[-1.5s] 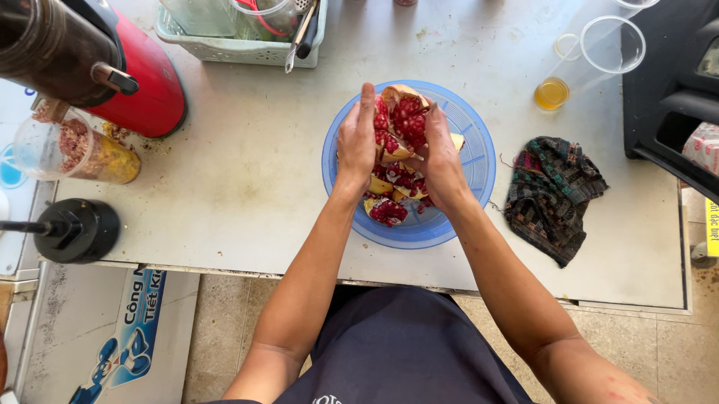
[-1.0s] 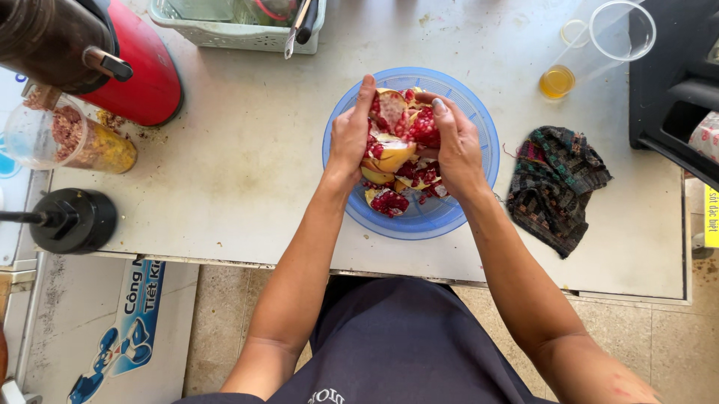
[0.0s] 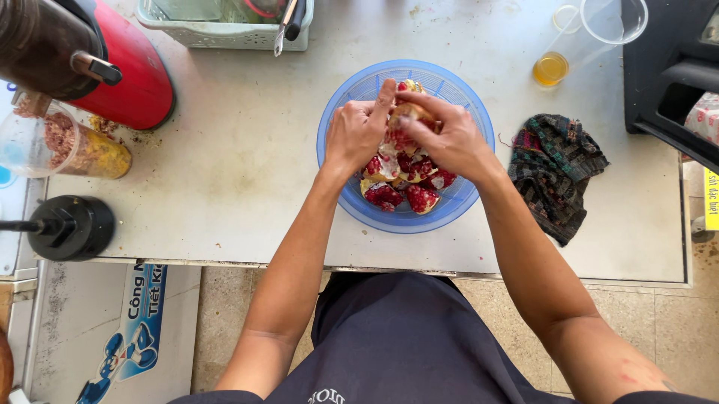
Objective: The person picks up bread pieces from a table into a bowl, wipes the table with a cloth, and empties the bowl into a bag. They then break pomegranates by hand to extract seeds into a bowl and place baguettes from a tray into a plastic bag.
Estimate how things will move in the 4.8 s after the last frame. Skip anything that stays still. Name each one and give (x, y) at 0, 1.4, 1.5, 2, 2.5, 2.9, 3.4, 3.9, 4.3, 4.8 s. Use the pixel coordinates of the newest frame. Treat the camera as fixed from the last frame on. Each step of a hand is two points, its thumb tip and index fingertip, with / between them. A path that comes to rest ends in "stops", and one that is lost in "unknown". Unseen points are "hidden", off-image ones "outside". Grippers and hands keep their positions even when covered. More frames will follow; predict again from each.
pomegranate chunk: (402, 118) (402, 122) (406, 121) (399, 123) (361, 106) (398, 123) (381, 118) (344, 150) (367, 155) (367, 155)
left hand: (389, 84)/(391, 119) (380, 71)/(408, 97) (386, 76)/(409, 102) (372, 86)/(398, 117) (336, 76)/(368, 91) (382, 89)/(390, 117) (349, 84)/(382, 99) (370, 136)/(363, 132) (365, 105)/(369, 111) (352, 117)/(342, 85)
right hand: (405, 124)/(403, 98) (421, 111)/(422, 91) (415, 114)/(422, 89) (446, 98)/(424, 89) (387, 207)/(390, 168) (391, 119)/(394, 97) (448, 91)/(419, 91) (388, 190)/(399, 160) (438, 134)/(435, 114) (507, 170)/(520, 148)

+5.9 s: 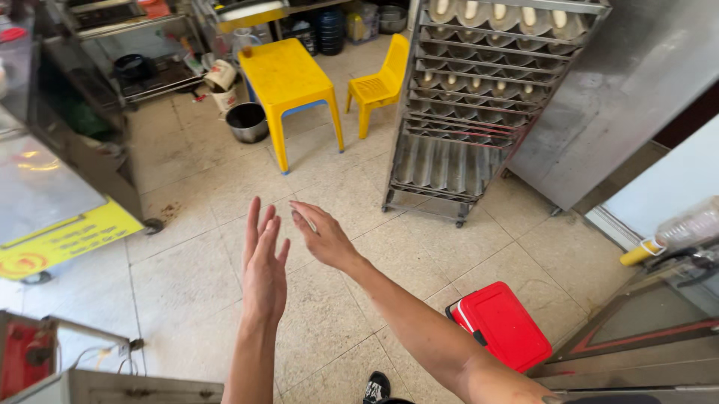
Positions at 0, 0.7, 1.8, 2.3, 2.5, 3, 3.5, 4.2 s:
metal baking tray of baguettes: hidden outside outside outside outside outside (293, 51) (295, 74)
single baguette: hidden hidden outside outside outside outside (268, 38) (269, 66)
single baguette: hidden outside outside outside outside outside (248, 54) (254, 86)
left hand: (269, 227)/(258, 200) (434, 36)/(443, 37) outside outside outside outside (272, 77)/(273, 79) (280, 101)/(282, 105)
right hand: (296, 217)/(292, 204) (465, 68)/(461, 62) outside unknown

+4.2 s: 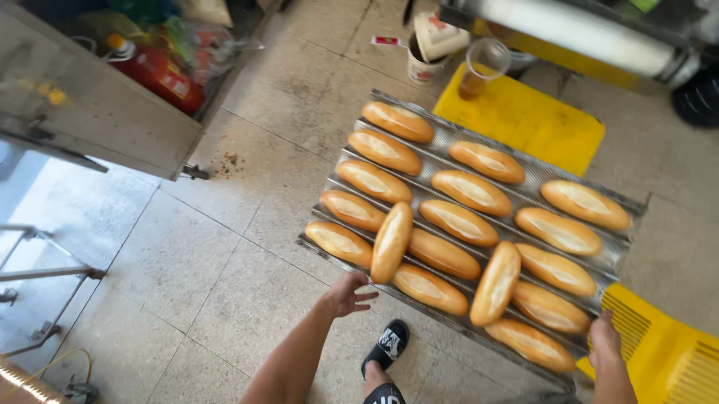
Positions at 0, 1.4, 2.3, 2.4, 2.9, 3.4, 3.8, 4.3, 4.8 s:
metal baking tray of baguettes: (472, 230) outside stops
single baguette: (391, 241) (344, 88) hidden hidden hidden hidden hidden hidden hidden
single baguette: (339, 244) (311, 87) hidden hidden hidden hidden hidden hidden hidden
left hand: (366, 281)/(367, 281) outside outside outside outside outside outside outside outside
right hand: (612, 303)/(603, 319) outside outside outside outside outside outside outside outside

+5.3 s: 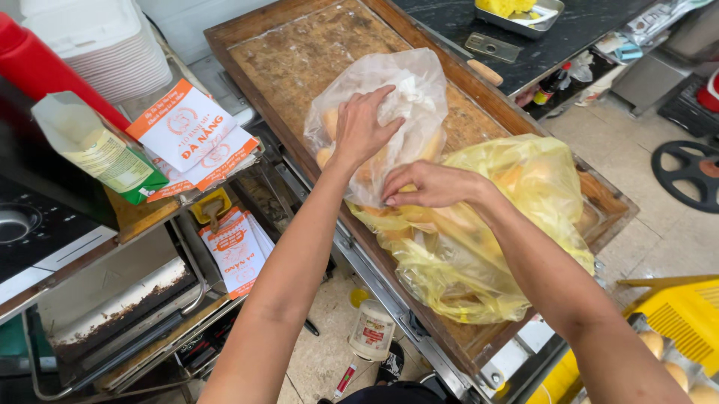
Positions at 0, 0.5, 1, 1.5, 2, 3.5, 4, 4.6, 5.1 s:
translucent white plastic bag: (376, 121) (389, 140) (398, 130) (409, 131) (421, 146) (444, 152) (401, 152) (397, 153) (390, 150)
bunch of baguettes: (348, 140) (380, 158) (391, 149) (406, 151) (409, 159) (405, 169) (384, 147) (374, 150) (359, 131)
pair of baguettes: (410, 146) (421, 154) (420, 152) (421, 151) (448, 154) (421, 174) (417, 159) (413, 159) (412, 130)
left hand: (401, 120)/(388, 88) (402, 101)/(395, 95) (407, 81)/(403, 83) (399, 57)/(396, 59) (407, 92)/(403, 75) (373, 130)/(408, 67) (369, 155)/(371, 139) (367, 151)/(364, 130) (355, 147)/(350, 133)
right hand: (390, 203)/(385, 201) (426, 108)/(425, 94) (430, 100)/(434, 92) (436, 83)/(437, 70) (444, 116)/(445, 98) (429, 182)/(422, 173) (433, 171)/(417, 145) (418, 163)/(414, 141) (419, 151)/(419, 125)

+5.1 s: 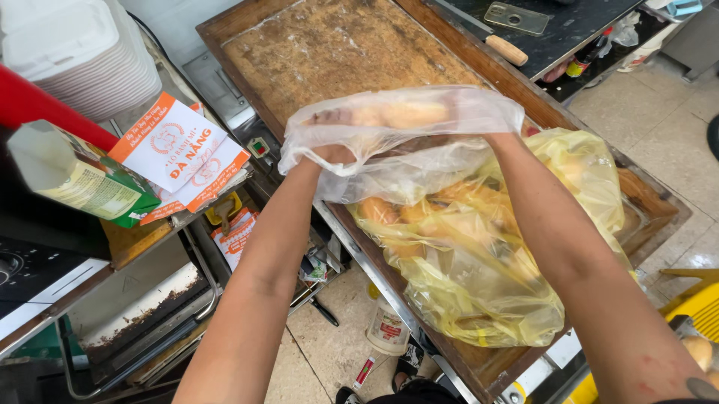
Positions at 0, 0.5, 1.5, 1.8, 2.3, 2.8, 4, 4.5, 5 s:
yellow plastic bag of bread: (489, 241) (489, 241) (489, 241) (489, 241) (689, 294) (661, 253) (579, 177) (523, 155) (515, 165)
translucent white plastic bag: (393, 137) (392, 115) (430, 119) (501, 154) (469, 142) (469, 142) (469, 142) (469, 142) (363, 74)
bunch of baguettes: (365, 116) (369, 110) (486, 110) (565, 210) (531, 172) (615, 235) (555, 137) stops
pair of baguettes: (418, 114) (406, 127) (718, 232) (683, 269) outside outside (686, 264) stops
single baguette: hidden hidden hidden hidden hidden hidden (603, 242) (677, 223) outside
left hand: (360, 133)/(356, 118) (344, 85)/(358, 90) (448, 56)/(494, 64) (553, 143)/(585, 146) (518, 107)/(554, 125) (616, 166)/(648, 201) (491, 88)/(483, 39) (539, 122)/(549, 86) (374, 116)/(357, 103)
right hand: (427, 136)/(427, 108) (390, 113)/(390, 90) (707, 222)/(675, 193) (665, 264)/(647, 251) outside outside (611, 182)/(613, 150) (572, 208)/(596, 195) outside/(706, 200)

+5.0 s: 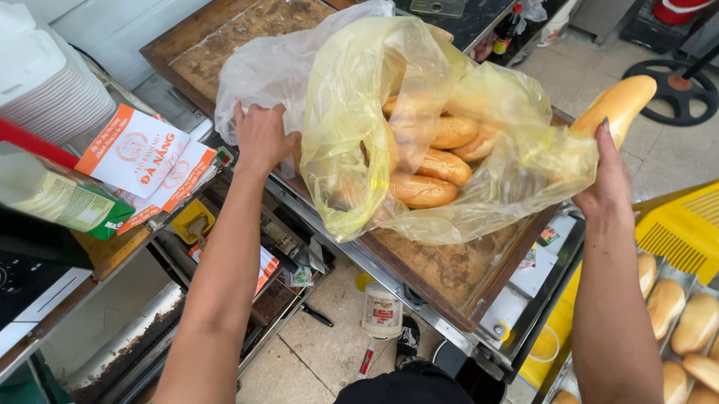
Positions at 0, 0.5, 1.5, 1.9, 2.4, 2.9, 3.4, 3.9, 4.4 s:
translucent white plastic bag: (270, 79) (193, 31) outside outside outside outside outside outside outside
single baguette: (607, 118) (602, 127) outside outside outside outside outside outside outside
single baguette: outside outside outside outside outside (619, 352) outside outside outside
single baguette: hidden hidden hidden hidden outside outside outside (581, 382) (586, 398)
left hand: (296, 118)/(278, 111) outside unknown
right hand: (606, 128)/(581, 123) (592, 137)/(586, 126) outside outside outside (628, 373)/(617, 332) outside (618, 396)/(584, 360) outside/(589, 374)

